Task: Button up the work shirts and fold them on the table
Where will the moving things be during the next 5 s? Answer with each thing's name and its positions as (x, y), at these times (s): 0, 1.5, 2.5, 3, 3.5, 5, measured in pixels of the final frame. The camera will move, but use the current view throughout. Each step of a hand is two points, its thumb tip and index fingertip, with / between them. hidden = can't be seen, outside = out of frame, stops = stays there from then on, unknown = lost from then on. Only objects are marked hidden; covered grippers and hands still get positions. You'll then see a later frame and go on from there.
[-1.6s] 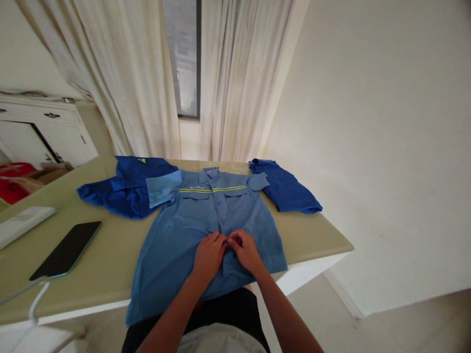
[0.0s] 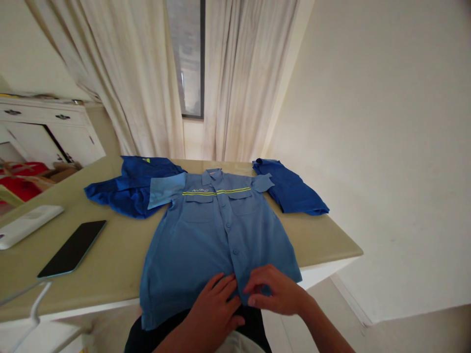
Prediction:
light blue work shirt: (217, 235) (211, 227) stops
left hand: (242, 311)/(240, 301) (156, 199)/(148, 195) stops
right hand: (246, 293)/(245, 291) (219, 177)/(219, 173) (225, 170)/(226, 167) (225, 167)/(225, 165) (223, 168)/(222, 169) (222, 173)/(224, 171)

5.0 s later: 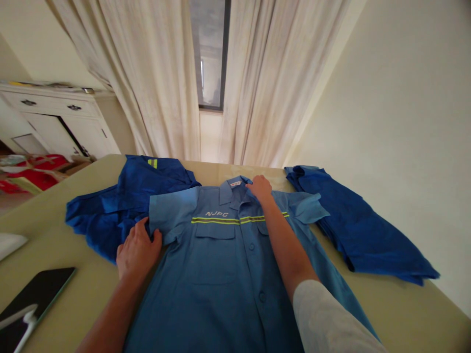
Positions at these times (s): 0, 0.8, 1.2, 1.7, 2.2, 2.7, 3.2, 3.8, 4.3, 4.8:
light blue work shirt: (232, 263) (232, 264) (232, 263) (232, 264) (232, 264) (232, 263) (234, 263) (236, 288) stops
left hand: (157, 227)/(146, 219) (157, 227)/(146, 219) (157, 227)/(146, 219) (157, 226)/(146, 220) (157, 227)/(146, 220) (156, 227)/(146, 219) (150, 223)/(147, 220) (144, 222)/(135, 214) (205, 211)/(213, 205) (193, 200)/(190, 194)
right hand: (246, 185)/(249, 182) (242, 191)/(244, 184) (243, 192)/(245, 182) (246, 183)/(246, 180) (254, 182)/(251, 181) (243, 188)/(244, 183) (248, 178)/(246, 178) (255, 226)/(251, 214) (259, 225)/(250, 215) (256, 226)/(249, 220)

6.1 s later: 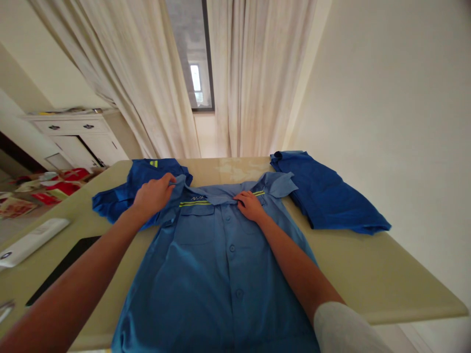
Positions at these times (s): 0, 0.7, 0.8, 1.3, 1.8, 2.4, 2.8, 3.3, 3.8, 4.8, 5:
left hand: (175, 185)/(173, 182) (192, 204)/(195, 199) (181, 205)/(183, 200) (187, 230)/(191, 218) (168, 237)/(172, 214) (170, 219)/(175, 204) (163, 218)/(167, 205) (166, 234)/(174, 218) (179, 229)/(191, 224) (203, 190)/(206, 192) (206, 197)/(207, 192)

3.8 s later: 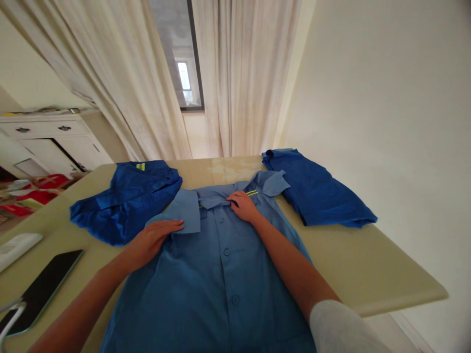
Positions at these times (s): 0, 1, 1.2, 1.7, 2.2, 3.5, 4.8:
left hand: (169, 235)/(183, 229) (194, 192)/(198, 193) (197, 199)/(199, 194) (219, 202)/(219, 189) (233, 206)/(240, 196) (226, 191)/(234, 195) (245, 199)/(244, 188)
right hand: (232, 203)/(225, 200) (232, 203)/(226, 200) (232, 203)/(226, 200) (233, 203)/(225, 200) (273, 184)/(286, 176) (263, 223)/(249, 208) (263, 213)/(259, 206)

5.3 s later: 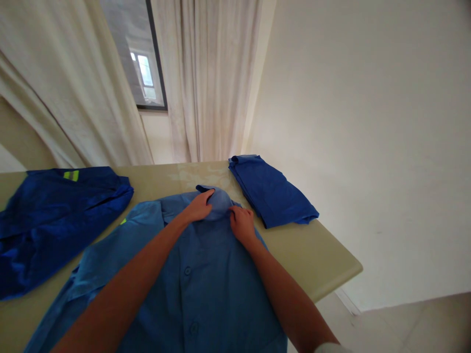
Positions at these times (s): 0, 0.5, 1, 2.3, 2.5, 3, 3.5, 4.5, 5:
light blue work shirt: (180, 275) (181, 271) (181, 272) (181, 277) (172, 273) (167, 284) (160, 298) (149, 253) (162, 248)
left hand: (210, 206)/(218, 193) (215, 187)/(209, 186) (212, 191)/(212, 191) (139, 205)/(137, 210) (141, 198)/(134, 191) (131, 256)/(143, 237) outside outside/(12, 233) outside/(6, 345)
right hand: (233, 214)/(227, 210) (244, 207)/(239, 202) (241, 207)/(234, 203) (232, 210)/(234, 210) (231, 209)/(234, 205) (207, 230)/(206, 221) (282, 333)/(286, 310) (251, 194)/(248, 183) (250, 250)/(253, 230)

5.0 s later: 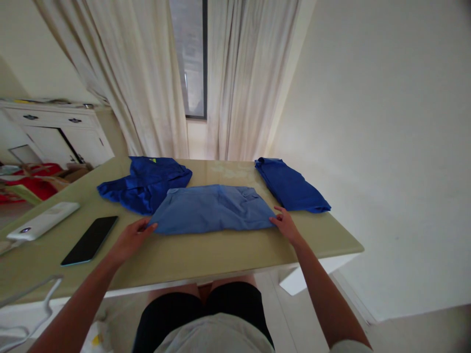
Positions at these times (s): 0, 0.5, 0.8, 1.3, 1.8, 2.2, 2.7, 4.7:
light blue work shirt: (213, 209) (215, 238) (214, 241) (214, 239) (228, 248) (305, 213) (289, 181) (289, 181)
dark blue work shirt with yellow stripes: (145, 183) (145, 183) (145, 183) (145, 183) (145, 183) (145, 183) (145, 183) (236, 224)
left hand: (156, 229)/(151, 233) (193, 216)/(192, 210) (197, 213)/(194, 215) (198, 210)/(197, 206) (218, 211)/(219, 213) (280, 207)/(279, 209) (187, 195)/(181, 188) (192, 209)/(188, 198)
right hand: (271, 220)/(274, 210) (250, 216)/(247, 207) (252, 212)/(251, 213) (243, 210)/(242, 200) (276, 232)/(273, 226) (301, 165)/(299, 164) (241, 199)/(240, 194) (288, 203)/(287, 206)

